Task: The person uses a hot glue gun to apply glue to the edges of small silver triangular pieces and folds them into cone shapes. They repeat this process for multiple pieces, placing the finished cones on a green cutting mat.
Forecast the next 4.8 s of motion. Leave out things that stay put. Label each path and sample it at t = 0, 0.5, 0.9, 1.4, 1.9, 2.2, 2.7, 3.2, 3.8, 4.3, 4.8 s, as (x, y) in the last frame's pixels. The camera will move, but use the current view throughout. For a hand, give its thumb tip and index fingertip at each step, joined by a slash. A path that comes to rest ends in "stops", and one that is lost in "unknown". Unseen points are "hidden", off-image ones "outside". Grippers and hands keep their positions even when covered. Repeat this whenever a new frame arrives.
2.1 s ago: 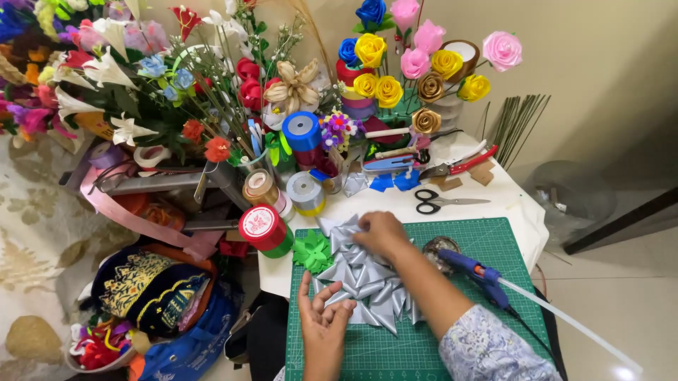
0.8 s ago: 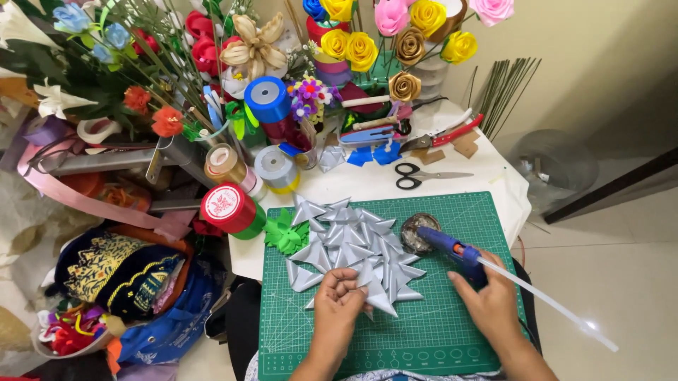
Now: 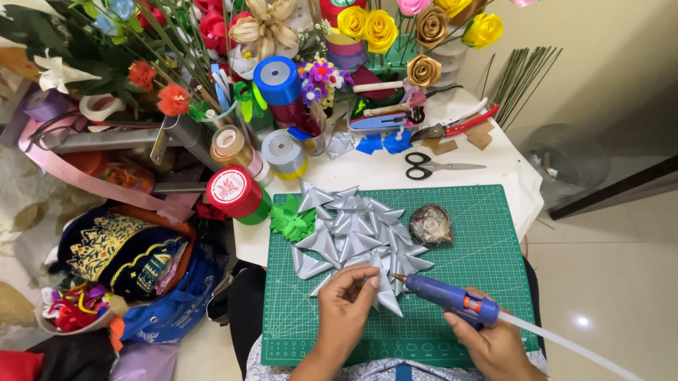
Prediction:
blue hot glue gun: (450, 300) (443, 304) (442, 302) (442, 302) (441, 302) (442, 301) (440, 312) (438, 312) (457, 287) (467, 236) (468, 237)
silver ribbon triangle piece: (383, 289) (377, 291) (378, 291) (380, 291) (380, 291) (377, 288) (369, 283) stops
left hand: (375, 280)/(378, 270) (374, 284)/(351, 254) (376, 285)/(351, 252) (377, 285)/(352, 252) (377, 285)/(354, 252) (374, 282)/(349, 251) stops
right hand: (450, 316)/(450, 302) (443, 319)/(447, 313) (441, 318)/(445, 312) (441, 317)/(447, 315) (441, 316)/(448, 313) (441, 315)/(453, 321) (440, 328)/(447, 325) (438, 327)/(446, 327) (455, 306)/(462, 303) (464, 249)/(469, 246) (497, 274)/(519, 274)

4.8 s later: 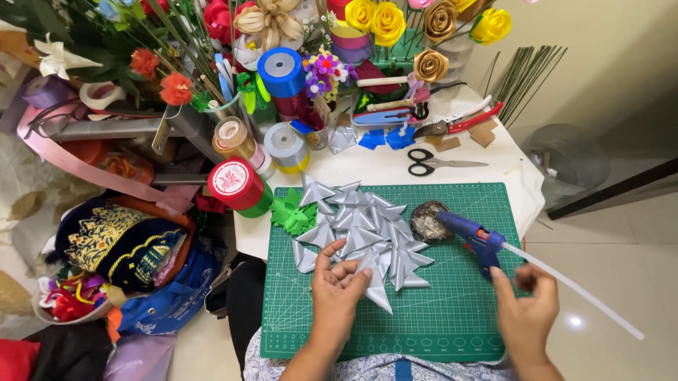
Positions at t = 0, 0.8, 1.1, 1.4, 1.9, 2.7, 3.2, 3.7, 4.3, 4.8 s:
silver ribbon triangle piece: (373, 282) (389, 285) (388, 284) (389, 280) (395, 279) (401, 285) (404, 289) (399, 291) (399, 304) (399, 312)
left hand: (369, 272)/(346, 244) (392, 294)/(365, 251) (391, 291)/(360, 249) (395, 293)/(362, 247) (399, 293)/(364, 244) (400, 299)/(371, 244) (405, 309)/(374, 245) (407, 310)/(378, 249) (398, 298)/(379, 252) (399, 296)/(383, 256)
right hand: (499, 272)/(520, 272) (407, 316)/(401, 304) (405, 315)/(401, 300) (404, 309)/(402, 298) (404, 300)/(409, 302) (402, 304)/(412, 310) (406, 304)/(413, 308) (406, 305)/(412, 309) (410, 292)/(406, 281) (413, 299)/(408, 292)

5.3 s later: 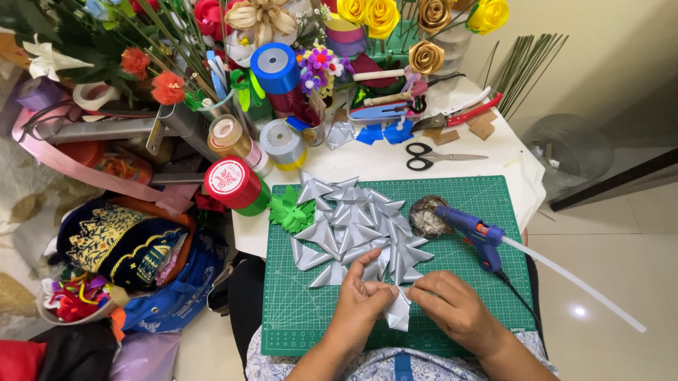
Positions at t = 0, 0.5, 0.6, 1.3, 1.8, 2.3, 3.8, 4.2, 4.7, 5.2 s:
silver ribbon triangle piece: (398, 308) (398, 306) (396, 302) (399, 299) (395, 300) (392, 283) (355, 132) stops
silver ribbon triangle piece: hidden hidden hidden hidden hidden hidden (368, 280) (368, 280) (389, 266) (418, 269)
left hand: (397, 289)/(380, 252) (402, 292)/(380, 251) (400, 288)/(377, 249) (406, 289)/(376, 245) (400, 293)/(373, 245) (402, 287)/(372, 243) (350, 273)/(332, 246) (350, 217)/(339, 199) (409, 281)/(395, 255) (412, 287)/(398, 256)
right hand: (415, 302)/(409, 291) (426, 294)/(410, 290) (419, 289)/(411, 281) (404, 295)/(408, 303) (405, 292)/(403, 294) (410, 282)/(410, 283) (371, 150)/(357, 148) (373, 177)/(375, 178) (443, 289)/(445, 311) (425, 277)/(421, 262)

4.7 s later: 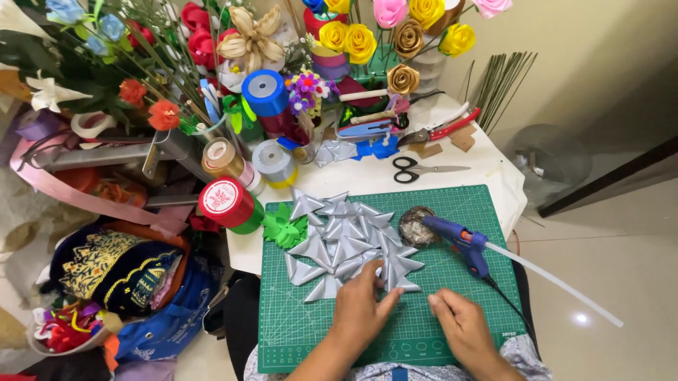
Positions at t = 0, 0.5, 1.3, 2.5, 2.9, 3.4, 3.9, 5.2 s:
blue hot glue gun: (459, 236) (459, 236) (458, 236) (433, 296) (434, 295) (433, 294) (428, 305) (446, 232)
silver ribbon triangle piece: (378, 277) (406, 278) (366, 280) (365, 282) (365, 282) (365, 283) (361, 279) (359, 279)
left hand: (399, 291)/(384, 266) (401, 296)/(387, 267) (360, 274)/(341, 248) (360, 274)/(335, 246) (360, 273)/(335, 246) (361, 273)/(336, 246) (355, 272)/(329, 246) (351, 272)/(325, 245)
right hand: (431, 297)/(435, 319) (414, 286)/(410, 272) (454, 258)/(462, 246) (438, 316)/(442, 294) (440, 315)/(443, 299) (440, 316)/(442, 300) (436, 326)/(441, 303) (448, 246)/(452, 242)

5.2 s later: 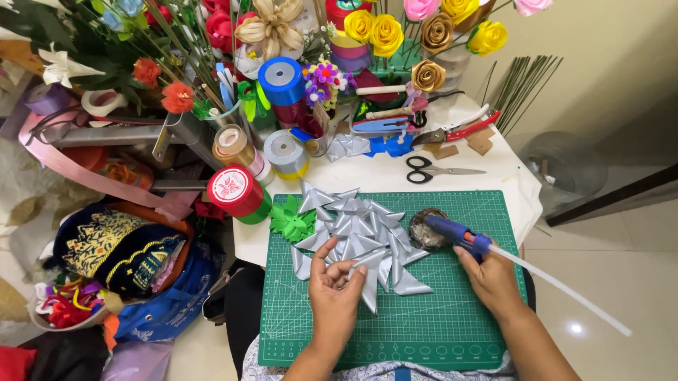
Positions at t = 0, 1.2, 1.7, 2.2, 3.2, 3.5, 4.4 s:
silver ribbon triangle piece: (370, 277) (389, 287) (389, 280) (395, 278) (397, 287) stops
left hand: (363, 269)/(336, 240) (388, 282)/(362, 247) (390, 289)/(353, 248) (392, 289)/(352, 247) (397, 301)/(357, 242) (408, 298)/(365, 246) (399, 296)/(373, 250)
right hand: (460, 249)/(464, 245) (398, 311)/(396, 301) (399, 307)/(398, 298) (402, 295)/(406, 299) (404, 301)/(408, 302) (406, 296)/(407, 295) (418, 280)/(414, 269)

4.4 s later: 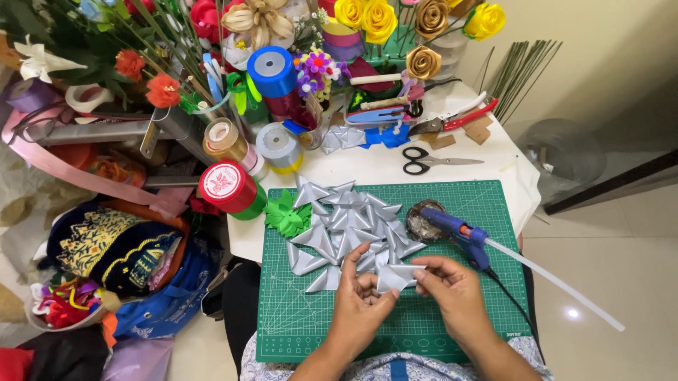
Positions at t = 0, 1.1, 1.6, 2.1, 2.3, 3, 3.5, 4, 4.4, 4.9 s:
silver ribbon triangle piece: (396, 277) (395, 309) (393, 309) (391, 305) (391, 304) (396, 299) (390, 293) (390, 288) (371, 291) (351, 137)
left hand: (396, 290)/(369, 245) (394, 293)/(373, 248) (392, 290)/(370, 252) (387, 285)/(370, 251) (392, 285)/(367, 249) (401, 287)/(369, 242) (395, 284)/(365, 241) (401, 292)/(373, 243) (385, 294)/(359, 245) (298, 270)/(317, 273)
right hand: (415, 274)/(411, 263) (403, 290)/(401, 272) (410, 294)/(412, 277) (415, 296)/(406, 288) (426, 293)/(410, 279) (398, 293)/(402, 299) (398, 290)/(399, 295) (409, 285)/(409, 289) (386, 285)/(387, 292) (377, 144)/(375, 141)

